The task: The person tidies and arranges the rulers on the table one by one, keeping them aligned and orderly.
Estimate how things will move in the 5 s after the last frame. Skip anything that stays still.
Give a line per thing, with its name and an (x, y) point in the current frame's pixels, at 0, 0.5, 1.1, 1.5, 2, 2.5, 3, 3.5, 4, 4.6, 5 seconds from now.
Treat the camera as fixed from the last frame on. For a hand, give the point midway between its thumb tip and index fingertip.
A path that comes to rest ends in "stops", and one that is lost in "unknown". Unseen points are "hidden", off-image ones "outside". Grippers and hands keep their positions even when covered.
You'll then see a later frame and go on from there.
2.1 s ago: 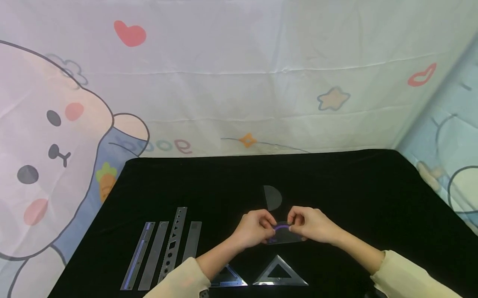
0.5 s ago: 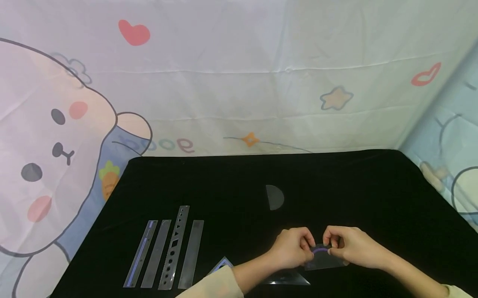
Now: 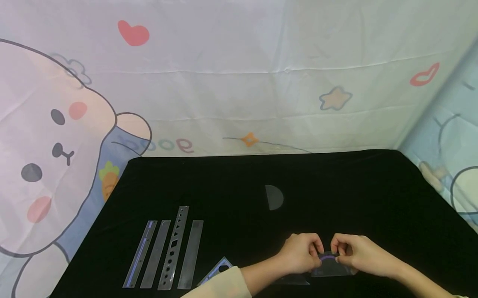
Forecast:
left hand: (312, 252) (317, 256) (317, 258) (317, 257) (315, 257) (316, 257) (316, 256) (304, 235) (281, 204) (267, 194) (262, 189)
right hand: (326, 250) (329, 255) (329, 256) (328, 256) (327, 256) (327, 255) (327, 252) (322, 227) (309, 206) (299, 190) (293, 184)

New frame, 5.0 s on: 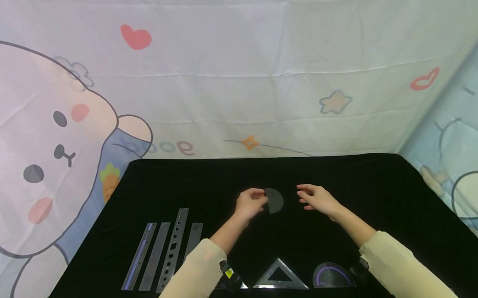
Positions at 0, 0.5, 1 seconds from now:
right hand: (293, 187) (287, 185) (282, 185)

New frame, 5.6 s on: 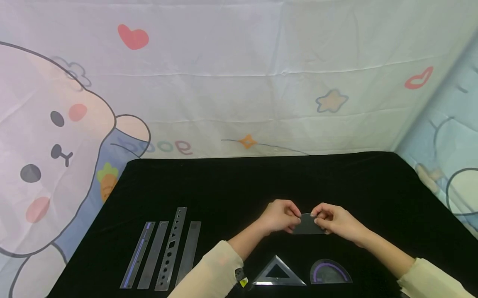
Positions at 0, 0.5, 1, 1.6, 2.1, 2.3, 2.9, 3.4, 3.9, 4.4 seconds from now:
plain translucent protractor: (308, 224) (321, 232) (336, 239) (352, 249) (363, 256) (368, 259) (374, 266) stops
left hand: (295, 215) (307, 222) (321, 228) (334, 237) (346, 244) (350, 247) (355, 253) stops
right hand: (308, 215) (319, 220) (334, 227) (348, 236) (359, 241) (364, 243) (370, 251) stops

